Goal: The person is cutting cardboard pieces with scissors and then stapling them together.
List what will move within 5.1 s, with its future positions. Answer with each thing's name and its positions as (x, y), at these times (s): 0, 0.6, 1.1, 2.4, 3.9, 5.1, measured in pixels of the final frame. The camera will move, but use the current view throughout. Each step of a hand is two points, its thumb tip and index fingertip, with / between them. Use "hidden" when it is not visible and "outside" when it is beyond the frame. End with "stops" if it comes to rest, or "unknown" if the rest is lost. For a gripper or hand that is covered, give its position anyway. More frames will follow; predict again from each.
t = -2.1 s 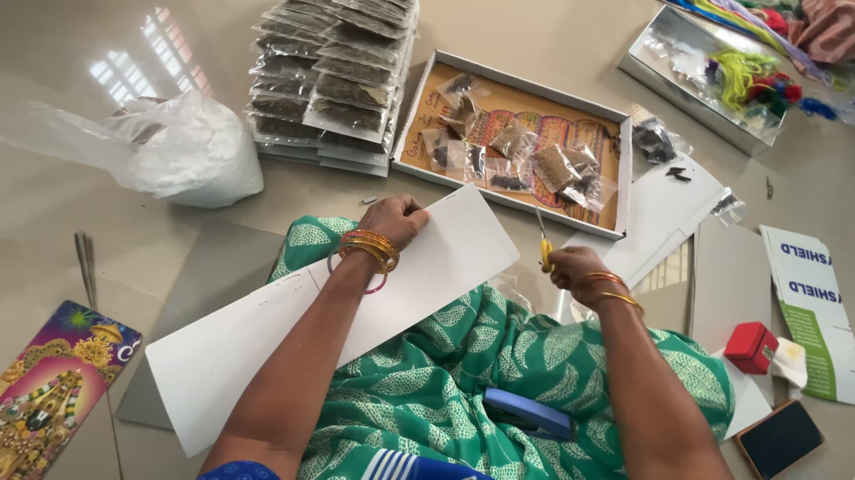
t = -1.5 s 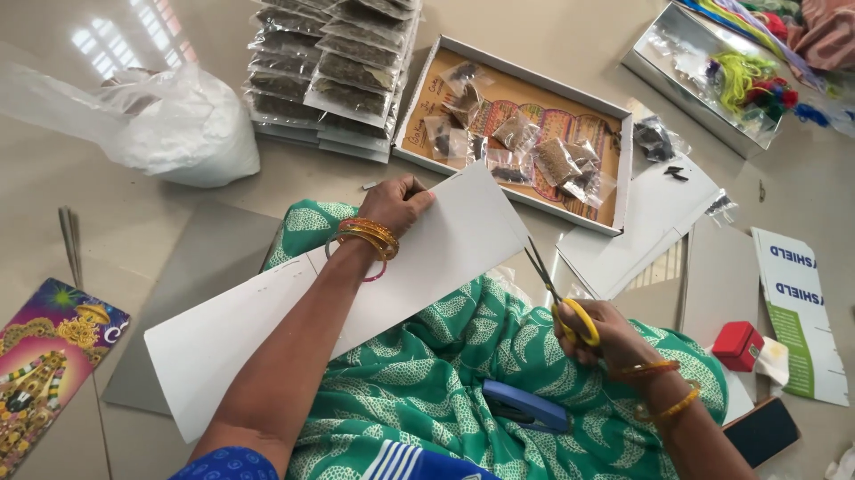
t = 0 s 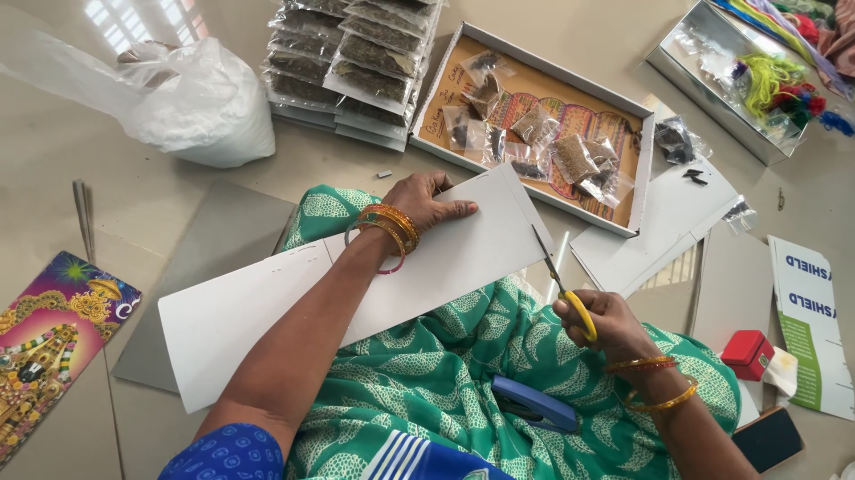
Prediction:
yellow-handled scissors: (564, 292) (558, 284) (555, 267) (550, 251) (539, 242) (532, 251)
left hand: (477, 210)/(451, 198) (478, 216)/(453, 198) (478, 213)/(454, 198) (480, 220)/(450, 201) (483, 228)/(455, 194) (484, 237)/(457, 206)
right hand: (557, 305)/(570, 324) (549, 296)/(558, 314) (551, 272)/(560, 304) (542, 255)/(553, 287) (526, 245)/(534, 272) (512, 259)/(516, 272)

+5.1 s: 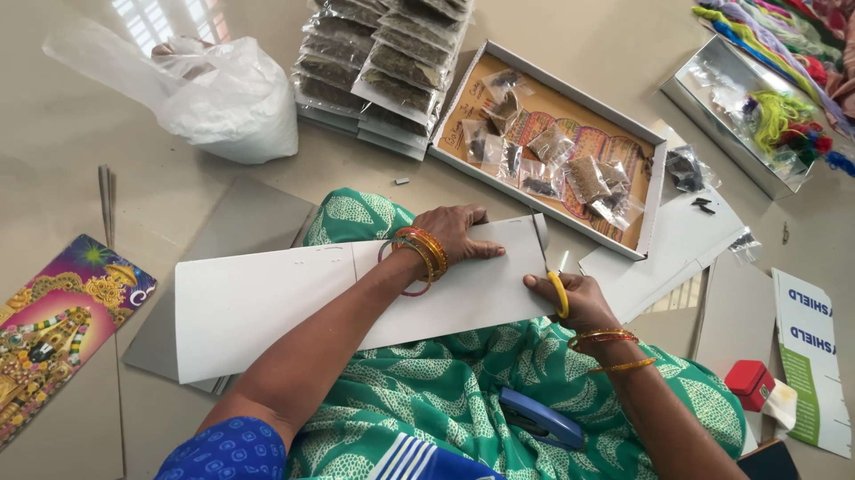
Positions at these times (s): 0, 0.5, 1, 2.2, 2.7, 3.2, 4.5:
yellow-handled scissors: (550, 272) (548, 268) (547, 280) (551, 282) (550, 276) (569, 275) (552, 270)
long white cardboard strip: (367, 296) (365, 297) (365, 294) (364, 294) (364, 295) (363, 297) (197, 216)
left hand: (505, 255)/(479, 222) (505, 259)/(480, 226) (504, 267)/(482, 227) (507, 274)/(482, 237) (507, 275)/(480, 244) (504, 272)/(484, 230) (208, 173)/(192, 158)
right hand: (530, 278)/(532, 292) (533, 271)/(524, 286) (526, 286)/(525, 295) (535, 286)/(541, 311) (549, 279)/(545, 312) (547, 283)/(560, 305) (532, 283)/(556, 294)

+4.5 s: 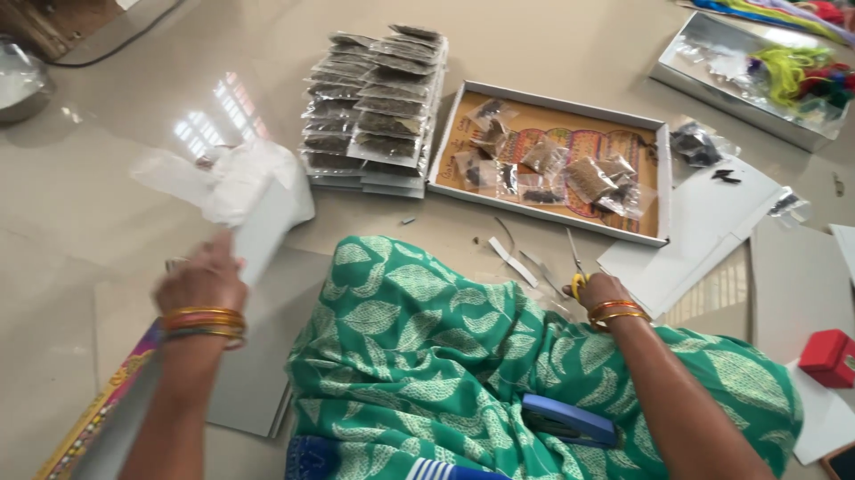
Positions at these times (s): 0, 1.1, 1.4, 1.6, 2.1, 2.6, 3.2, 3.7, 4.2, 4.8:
yellow-handled scissors: (578, 272) (583, 290) (584, 290) (581, 291) (575, 294) (574, 294) (571, 295) hidden hidden hidden
long white cardboard strip: (220, 300) (253, 358) (281, 324) (299, 301) stops
cardboard sheet, grey with a white side: hidden hidden hidden hidden hidden (524, 272) (521, 302) (520, 322) (587, 307) (521, 342)
grey cardboard sheet: (261, 340) (261, 340) (261, 340) (261, 340) (201, 331) (406, 349) (427, 349) (384, 337) (280, 366) (280, 366)
left hand: (236, 261)/(223, 252) (294, 292)/(284, 287) (324, 250)/(320, 249) (287, 271)/(282, 271) (184, 289)/(169, 290) (393, 274)/(398, 249) (420, 283)/(417, 254) (375, 262)/(368, 259) (404, 280)/(397, 252) (505, 290)/(520, 273)
right hand: (562, 289)/(591, 296) (586, 301)/(590, 296) (584, 308)/(588, 302) (583, 302)/(585, 301) (567, 303)/(581, 300) (571, 288)/(549, 297) (500, 325)/(491, 315) (592, 309)/(585, 309) (688, 309)/(685, 310) (637, 312)/(621, 269)

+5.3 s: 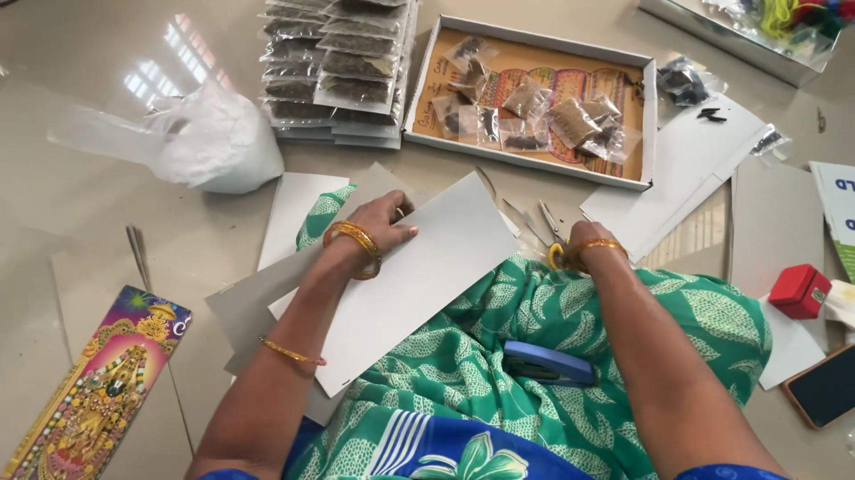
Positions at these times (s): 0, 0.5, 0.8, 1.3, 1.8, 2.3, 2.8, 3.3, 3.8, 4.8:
yellow-handled scissors: (556, 244) (603, 194) (613, 304) (626, 265) (555, 331) (536, 313) (535, 314) (545, 309) (551, 306) (552, 296)
cardboard sheet, grey with a white side: (398, 277) (418, 273) (427, 227) (445, 210) (408, 214) (447, 222) (448, 225) (461, 232) (462, 236) (469, 247)
left hand: (413, 233)/(404, 213) (422, 226)/(421, 209) (420, 189)/(414, 173) (414, 257)/(415, 247) (450, 234)/(456, 229) (482, 253)/(493, 249) (484, 252)/(491, 248) (496, 262)/(507, 263) (506, 277)/(517, 281) (515, 294)/(514, 300)
right hand: (570, 263)/(577, 257) (603, 203)/(594, 214) (644, 314)/(599, 331) (573, 274)/(592, 270) (546, 342)/(533, 350) (530, 323)/(520, 345) (524, 322)/(518, 344) (536, 317)/(529, 349) (537, 312)/(533, 344) (544, 299)/(534, 335)

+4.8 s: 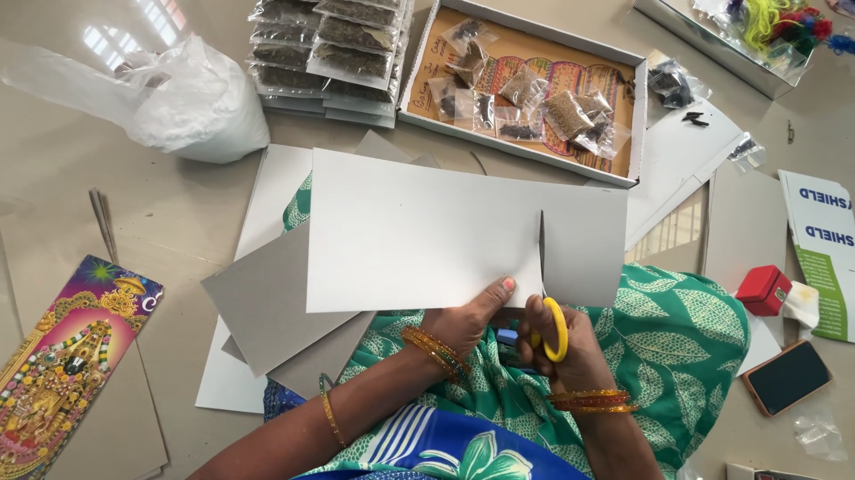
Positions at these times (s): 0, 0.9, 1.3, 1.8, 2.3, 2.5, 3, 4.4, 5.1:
yellow-handled scissors: (545, 293) (543, 297) (553, 294) (559, 292) (554, 292) (558, 287) (575, 279) (679, 191) (628, 213)
cardboard sheet, grey with a white side: (465, 239) (461, 243) (460, 251) (451, 255) (445, 255) (447, 259) (451, 249) (471, 122) (472, 108)
small white cardboard offcut: hidden hidden hidden (596, 260) (594, 258) (597, 264) hidden (536, 261) (536, 261)
left hand: (510, 290)/(506, 296) (508, 291)/(512, 302) (514, 303)/(521, 321) (516, 309)/(524, 323) (517, 314)/(521, 326) (518, 316)/(521, 332) (521, 317)/(522, 327) (411, 145)/(402, 136) (460, 158)/(381, 92)
right hand: (540, 296)/(525, 332) (537, 303)/(518, 335) (551, 288)/(522, 329) (560, 288)/(534, 320) (545, 294)/(529, 322) (551, 287)/(531, 314) (561, 284)/(550, 291) (634, 181)/(629, 186) (605, 212)/(593, 224)

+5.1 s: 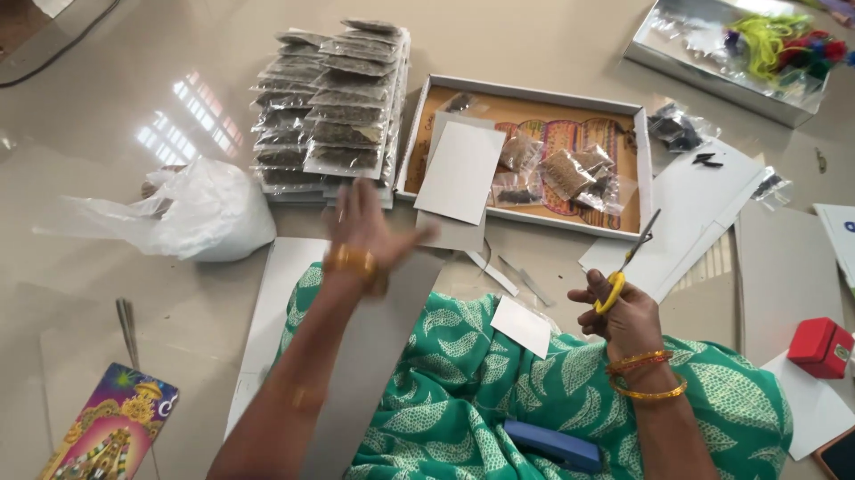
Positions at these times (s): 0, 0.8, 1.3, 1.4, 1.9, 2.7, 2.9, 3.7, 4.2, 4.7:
yellow-handled scissors: (623, 271) (615, 312) (614, 425) (581, 461) (535, 435) (534, 424) (533, 426) (537, 414) (534, 413) (551, 396)
grey cardboard sheet: (367, 347) (411, 380) (406, 363) (406, 350) (421, 363) (438, 361) (438, 361) (437, 386) (430, 397) (429, 423)
left hand: (438, 232)/(359, 175) (462, 457)/(424, 297) (429, 291)/(417, 284) (434, 277)/(423, 271) (462, 287)/(451, 278) (479, 296)/(473, 280) (481, 295)/(475, 278) (498, 321)/(486, 301) (506, 336)/(488, 312) (498, 342)/(479, 324)
right hand: (597, 273)/(589, 282) (607, 313)/(591, 328) (602, 455)/(597, 454) (592, 475)/(573, 478) (528, 452)/(530, 464) (527, 439)/(529, 465) (518, 442)/(527, 461) (520, 420)/(528, 452) (513, 420)/(514, 441) (531, 407)/(523, 418)

